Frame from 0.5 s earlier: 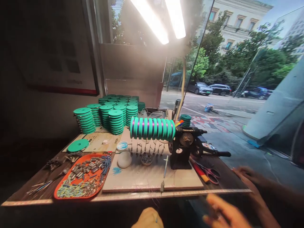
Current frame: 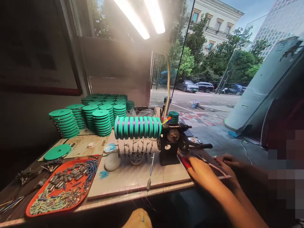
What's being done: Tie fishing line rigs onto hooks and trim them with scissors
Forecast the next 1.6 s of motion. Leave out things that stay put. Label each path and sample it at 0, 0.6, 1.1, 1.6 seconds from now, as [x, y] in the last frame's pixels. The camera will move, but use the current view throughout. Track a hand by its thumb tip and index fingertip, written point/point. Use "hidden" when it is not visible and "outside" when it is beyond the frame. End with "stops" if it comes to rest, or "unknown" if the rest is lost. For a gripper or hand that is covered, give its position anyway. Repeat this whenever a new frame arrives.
red and yellow stick tool: [186, 163] [171, 166] [147, 170] [140, 179]
fishing line rig with sinker: hidden [156, 212] [156, 190] [150, 196]
right hand: [193, 165]/[187, 161] [153, 195]/[153, 200] [148, 173]/[160, 176] [136, 162]/[153, 178]

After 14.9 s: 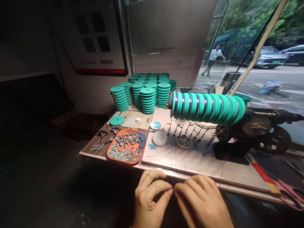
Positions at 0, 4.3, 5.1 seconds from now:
left hand: [169, 187]/[173, 190] [171, 193]/[172, 197] [168, 193]/[171, 197]

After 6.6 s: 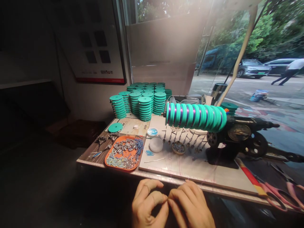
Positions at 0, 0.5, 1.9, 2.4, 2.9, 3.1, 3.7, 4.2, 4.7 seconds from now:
fishing line rig with sinker: [168, 198] [167, 198] [167, 198] [168, 198] [169, 195] [167, 194] [164, 192] [166, 191] [163, 188]
left hand: [161, 198]/[166, 203] [161, 199]/[167, 205] [159, 199]/[165, 206] [160, 199]/[166, 205] [161, 197]/[167, 200] [162, 195]/[166, 198] [162, 191]/[163, 195] [165, 190]/[166, 194] [161, 188]/[162, 191]

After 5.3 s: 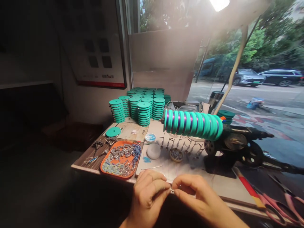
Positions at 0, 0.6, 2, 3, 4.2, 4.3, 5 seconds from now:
fishing line rig with sinker: [171, 189] [170, 200] [169, 200] [164, 189] [164, 199] stops
left hand: [168, 186]/[173, 189] [167, 200]/[169, 204] [166, 200]/[169, 206] [162, 194]/[164, 194] [162, 199]/[163, 203] [162, 199]/[163, 203] [159, 198]/[162, 204]
right hand: [173, 189]/[173, 198] [172, 202]/[170, 208] [170, 201]/[169, 210] [167, 182]/[164, 175] [171, 202]/[168, 206] stops

